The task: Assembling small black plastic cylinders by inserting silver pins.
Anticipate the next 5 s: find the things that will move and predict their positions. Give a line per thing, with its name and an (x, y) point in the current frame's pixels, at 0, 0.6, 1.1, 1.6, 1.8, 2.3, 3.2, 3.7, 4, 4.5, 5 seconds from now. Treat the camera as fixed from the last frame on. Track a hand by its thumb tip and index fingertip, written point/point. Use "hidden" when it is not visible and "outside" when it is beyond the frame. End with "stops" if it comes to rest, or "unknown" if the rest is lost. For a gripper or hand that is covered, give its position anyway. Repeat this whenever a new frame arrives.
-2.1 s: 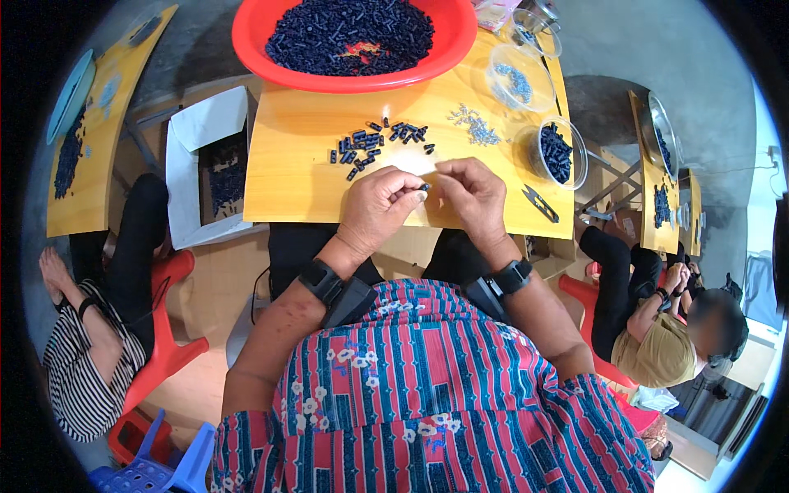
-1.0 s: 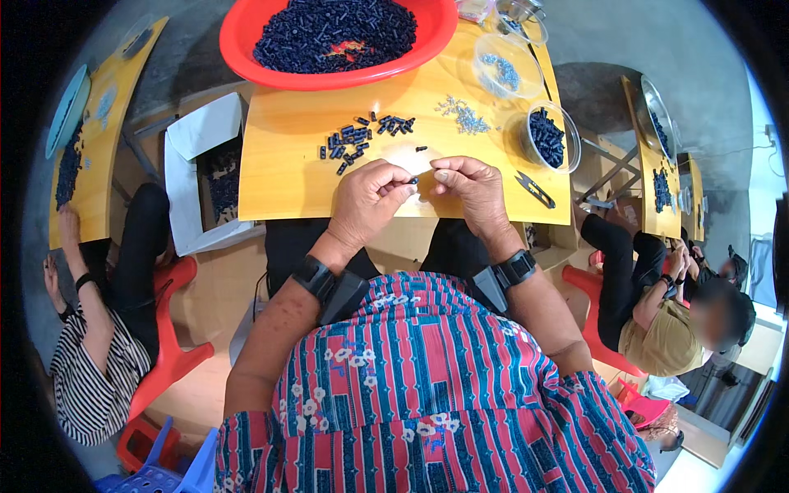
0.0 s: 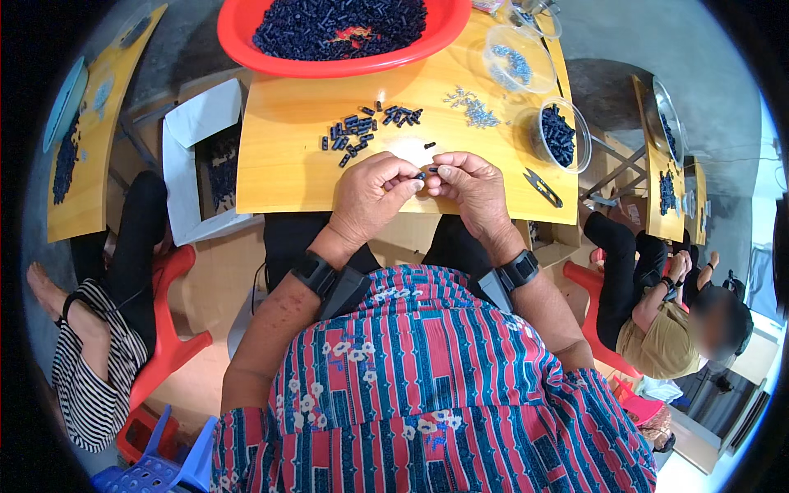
small black plastic cap: (433, 170) (428, 176) (428, 177) (425, 180) (425, 179) hidden hidden hidden (429, 191) hidden hidden
right hand: (440, 167)/(433, 160) (435, 168)/(433, 163) (435, 169)/(434, 162) (433, 171)/(433, 163) (432, 173)/(432, 167) (425, 175)/(424, 171) (421, 185)/(424, 184) (417, 187)/(425, 181) (423, 151)/(423, 150) (360, 206)/(361, 163) (358, 225)/(357, 171)

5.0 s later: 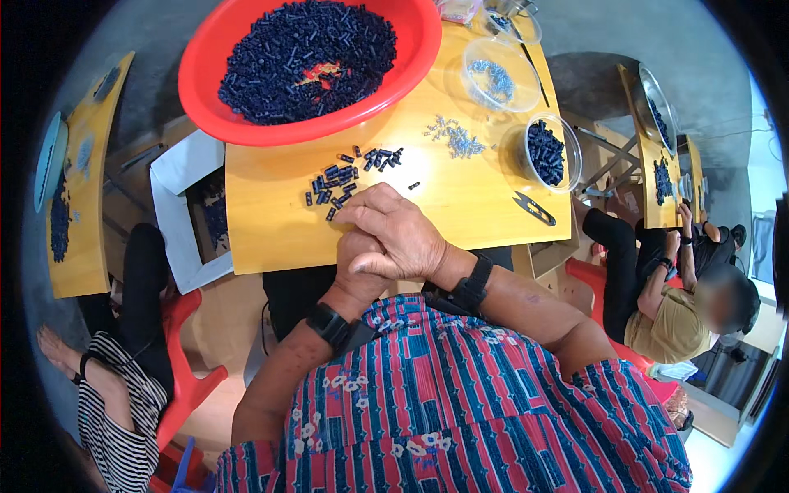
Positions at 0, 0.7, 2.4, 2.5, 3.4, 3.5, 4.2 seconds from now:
left hand: (409, 244)/(401, 225) (404, 222)/(399, 216) (406, 234)/(403, 234) (406, 236)/(403, 235) (419, 247)/(414, 247) (419, 248)/(414, 246) (406, 228)/(403, 229)
right hand: (348, 275)/(343, 217) (404, 182)/(388, 174) (465, 171)/(460, 161) (448, 174)/(443, 164) (384, 173)/(374, 163) (384, 173)/(375, 163) (410, 195)/(411, 182)

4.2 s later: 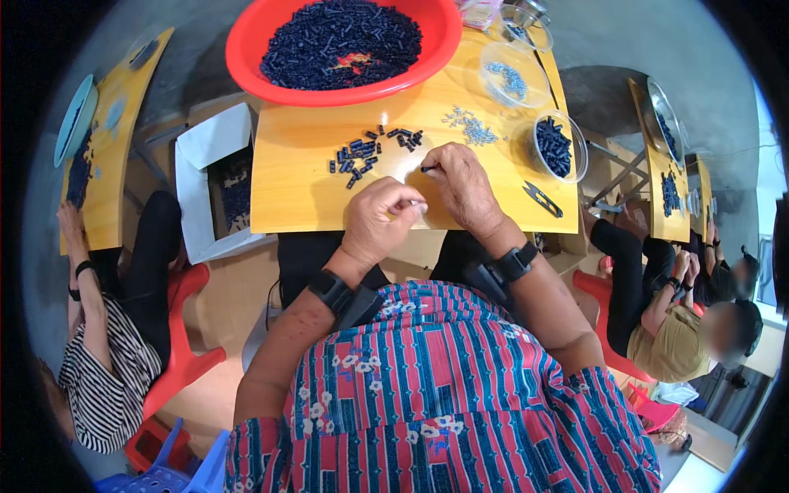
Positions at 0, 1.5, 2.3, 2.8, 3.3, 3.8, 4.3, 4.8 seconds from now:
black plastic cylinder: (428, 169) (418, 190) (412, 192) (417, 197) stops
left hand: (423, 209)/(420, 209) (416, 198)/(413, 191) (418, 198)/(411, 191) (418, 203)/(415, 196) stops
right hand: (429, 179)/(430, 165) (429, 193)/(426, 185) (434, 190)/(436, 186) (478, 160)/(481, 155) (486, 158)/(483, 153) (486, 164)/(482, 154) (477, 167)/(471, 162) (476, 164)/(471, 161)

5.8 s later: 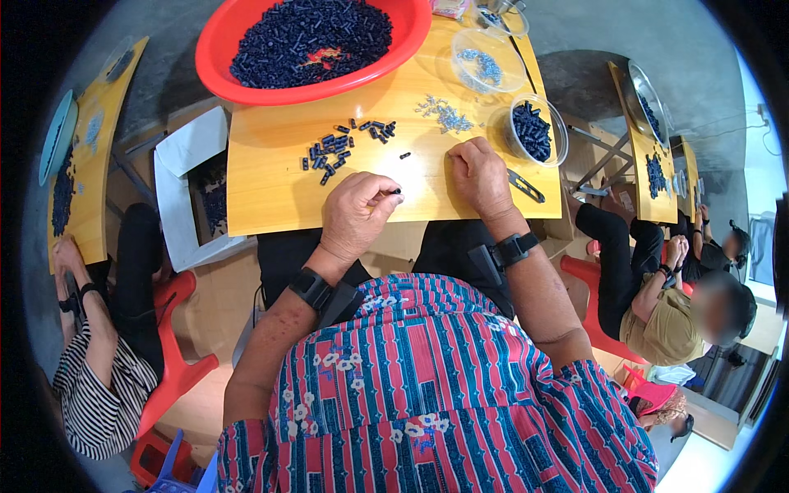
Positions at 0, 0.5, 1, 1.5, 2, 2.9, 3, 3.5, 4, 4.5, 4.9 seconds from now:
tiny silver pin: hidden (439, 163) (434, 165) hidden hidden (403, 164) (395, 172) (397, 178) hidden hidden hidden
right hand: (457, 156)/(454, 159) (461, 154)/(458, 150) (439, 168)/(438, 162) (439, 169)/(441, 162) (447, 175)/(447, 168) (414, 170)/(402, 166) (408, 172)/(395, 170) (408, 176)/(398, 176) (403, 181)/(395, 183) (402, 182)/(395, 182) (407, 184)/(400, 176)

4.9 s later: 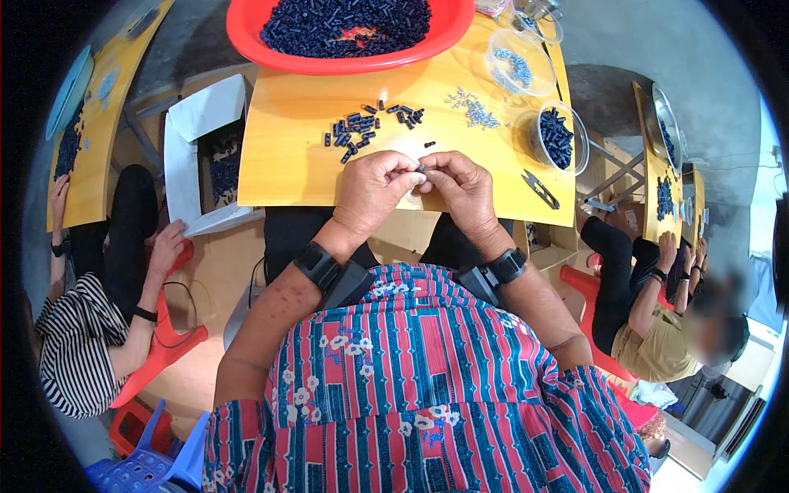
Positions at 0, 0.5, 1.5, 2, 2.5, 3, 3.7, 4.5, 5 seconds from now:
small black plastic cap: (430, 144) (430, 144) (430, 144) hidden hidden hidden (424, 174) hidden hidden
right hand: (426, 173)/(421, 164) (431, 180)/(421, 164) (441, 160)/(439, 139) (434, 155)/(431, 150) (447, 159)/(439, 146) (431, 166)/(421, 161) (426, 167)/(418, 163) (428, 177)/(423, 168) (429, 174)/(424, 165)

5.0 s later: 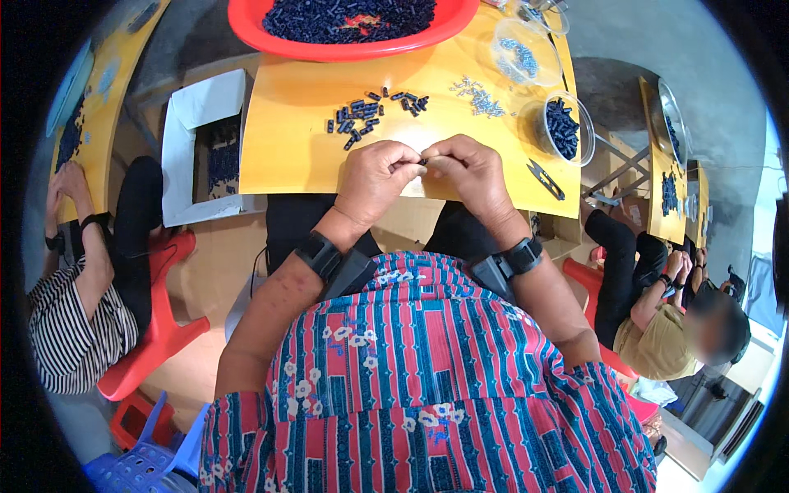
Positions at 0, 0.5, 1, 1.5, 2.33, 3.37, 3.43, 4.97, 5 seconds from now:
right hand: (433, 163)/(428, 153) (436, 158)/(429, 153) (434, 167)/(430, 160) (446, 158)/(443, 158) (436, 173)/(424, 160) (436, 168)/(428, 162) (436, 169)/(428, 163) (442, 164)/(439, 151) (443, 163)/(440, 151)

